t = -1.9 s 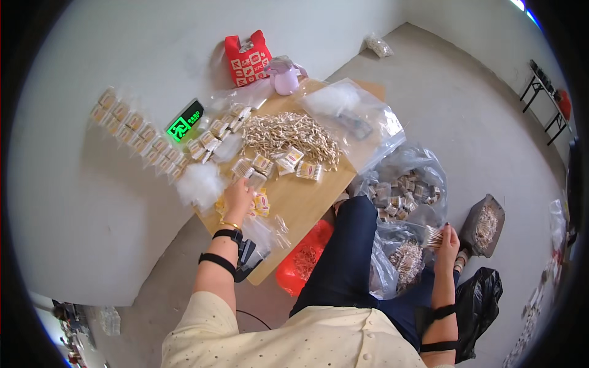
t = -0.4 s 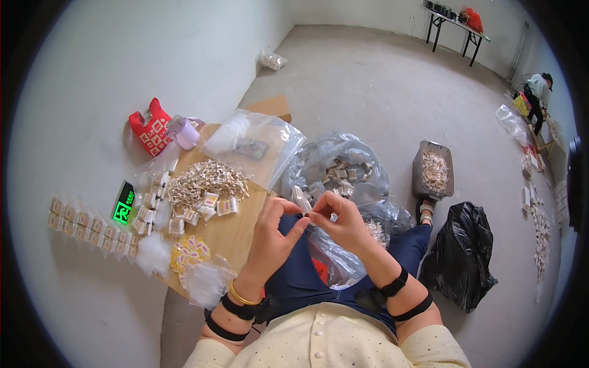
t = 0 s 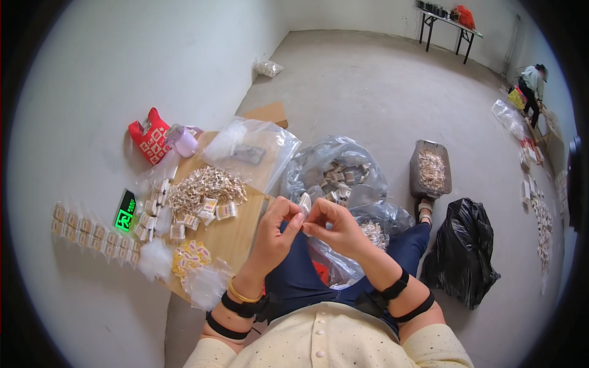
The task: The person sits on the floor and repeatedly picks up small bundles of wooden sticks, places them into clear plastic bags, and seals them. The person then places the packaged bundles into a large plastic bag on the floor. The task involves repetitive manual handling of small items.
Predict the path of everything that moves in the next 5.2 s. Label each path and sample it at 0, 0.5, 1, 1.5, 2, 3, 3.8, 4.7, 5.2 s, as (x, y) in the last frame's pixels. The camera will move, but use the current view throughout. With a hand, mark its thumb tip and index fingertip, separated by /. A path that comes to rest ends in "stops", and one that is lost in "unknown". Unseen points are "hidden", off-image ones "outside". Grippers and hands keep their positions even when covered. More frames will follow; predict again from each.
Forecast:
small clear swab packet with yellow label: (305, 205) (305, 211) (303, 207) (299, 203) (302, 208) (304, 206) (325, 205) (184, 259) (201, 282)
bunch of cotton swabs: hidden hidden hidden hidden hidden (320, 202) (379, 202) (362, 236) (355, 238)
left hand: (301, 216)/(297, 218) (272, 198)/(301, 210) (281, 196)/(295, 209) (275, 187)/(282, 198) (285, 190)/(284, 201) (275, 188)/(278, 196) (315, 203)/(311, 207) (177, 251)/(173, 258) (190, 280)/(184, 279)
right hand: (305, 228)/(313, 224) (334, 204)/(332, 205) (321, 184)/(321, 186) (316, 185)/(318, 191) (321, 187)/(315, 197) (328, 183)/(324, 192) (395, 186)/(389, 197) (368, 220)/(368, 221) (363, 221)/(362, 223)

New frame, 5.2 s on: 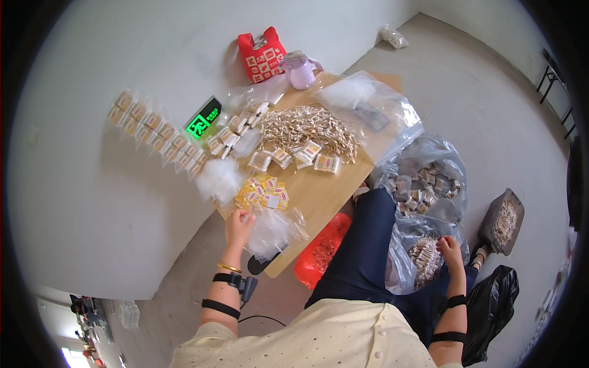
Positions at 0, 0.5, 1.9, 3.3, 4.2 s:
small clear swab packet with yellow label: (260, 161) (260, 161) (401, 196) (418, 211) (429, 209)
left hand: (251, 216)/(244, 213) (289, 226)/(265, 209) (392, 196)/(386, 184) (409, 184)/(408, 205) (433, 187)/(421, 202)
right hand: (441, 239)/(438, 240) (435, 236)/(432, 237) (413, 208)/(414, 208) (456, 210)/(451, 207) (467, 202)/(454, 205)

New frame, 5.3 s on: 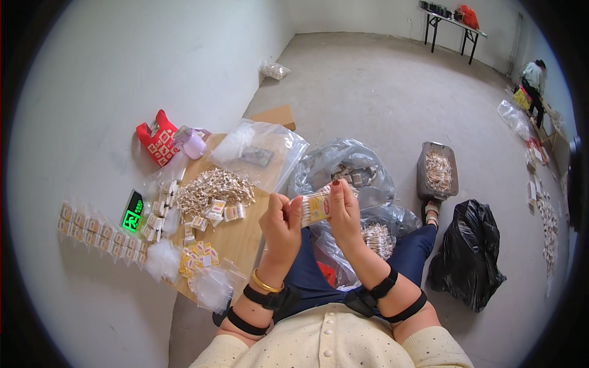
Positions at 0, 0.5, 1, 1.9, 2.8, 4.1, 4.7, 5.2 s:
small clear swab packet with yellow label: (314, 208) (317, 206) (318, 206) (302, 217) (188, 263) hidden hidden hidden
bunch of cotton swabs: hidden hidden (330, 203) (370, 204) (369, 237) (369, 237) hidden hidden
small clear swab packet with yellow label: (189, 232) (189, 232) (189, 232) (189, 232) (189, 232) (189, 232) (189, 231) (182, 220)
left hand: (301, 197)/(289, 210) (300, 195)/(289, 210) (307, 195)/(295, 208) (297, 211)/(291, 215) (181, 260)/(182, 266) (214, 260)/(207, 255) (196, 240)/(183, 236) (184, 222)/(181, 223)
right hand: (336, 183)/(328, 197) (339, 182)/(331, 197) (341, 184)/(333, 195) (385, 192)/(380, 197) (379, 222)/(380, 224) (373, 227)/(372, 230) (371, 227)/(371, 229) (361, 215)/(364, 218)

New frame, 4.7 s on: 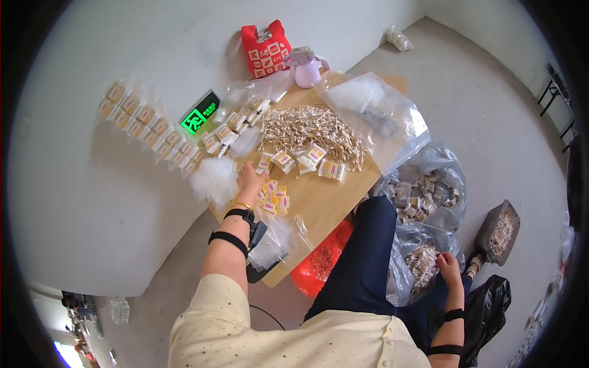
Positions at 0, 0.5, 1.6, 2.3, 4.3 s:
small clear swab packet with yellow label: (264, 163) (267, 151) (473, 243) (463, 236) (474, 237)
left hand: (265, 173)/(252, 162) (266, 152)/(260, 150) (458, 247)/(451, 247) (453, 206)/(443, 222) (466, 231)/(458, 231)
right hand: (439, 255)/(437, 256) (443, 242)/(442, 246) (459, 258)/(462, 259) (487, 235)/(482, 228) (503, 235)/(490, 235)

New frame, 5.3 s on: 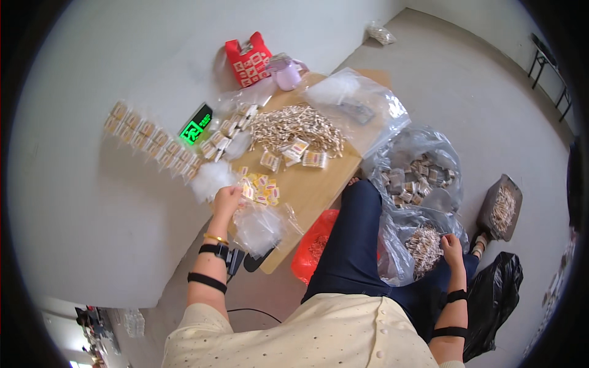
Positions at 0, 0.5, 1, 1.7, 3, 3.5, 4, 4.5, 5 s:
small clear swab packet with yellow label: (246, 191) (256, 221) hidden hidden hidden hidden hidden hidden hidden
small clear swab packet with yellow label: (271, 161) (271, 161) (272, 160) (298, 147) (416, 197) (424, 208) (421, 219) (432, 211) (441, 200)
left hand: (240, 189)/(241, 195) (253, 221)/(247, 217) (281, 173)/(275, 169) (286, 157)/(286, 156) (408, 211)/(399, 214) (413, 217)/(407, 220) (395, 185)/(411, 210) (415, 189)/(402, 199) (418, 171)/(411, 176)
right hand: (443, 237)/(445, 238) (441, 240)/(442, 241) (436, 238)/(437, 238) (400, 193)/(400, 191) (405, 213)/(412, 207) (419, 214)/(420, 212) (441, 218)/(434, 219) (453, 193)/(443, 196) (463, 186)/(449, 188)

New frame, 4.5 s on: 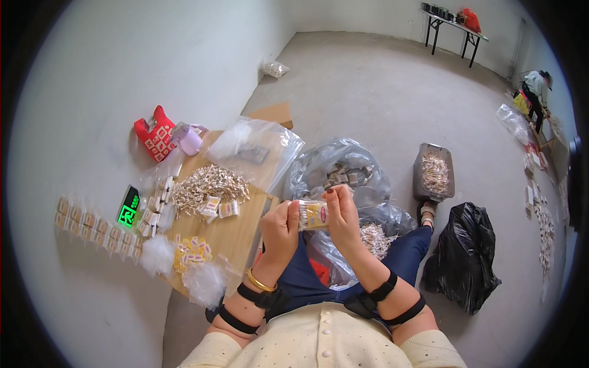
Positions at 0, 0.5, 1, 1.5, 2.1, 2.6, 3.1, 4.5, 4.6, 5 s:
small clear swab packet with yellow label: (312, 214) (315, 203) (318, 202) (318, 204) (302, 208) (264, 233) (239, 257) (221, 277) (213, 274) hidden
bunch of cotton swabs: hidden hidden (334, 199) (337, 198) (345, 196) (362, 238) hidden hidden hidden hidden
small clear swab packet with yellow label: (228, 210) (228, 210) (228, 210) (228, 210) (228, 210) (228, 210) (228, 210) (225, 210) (226, 211) (227, 235)
left hand: (296, 203)/(294, 215) (291, 188)/(289, 194) (293, 191)/(291, 199) (319, 204)/(310, 206) (298, 209)/(294, 208) (262, 232)/(260, 231) (239, 255)/(237, 257) (240, 274)/(218, 262) (235, 271)/(212, 260) (236, 246)/(213, 236)
right hand: (332, 191)/(329, 197) (340, 180)/(331, 188) (344, 180)/(333, 190) (341, 182)/(339, 188) (364, 175)/(355, 186) (361, 224)/(363, 224) (254, 248)/(256, 250) (241, 216)/(235, 203) (243, 214)/(235, 201) (240, 233)/(234, 227)

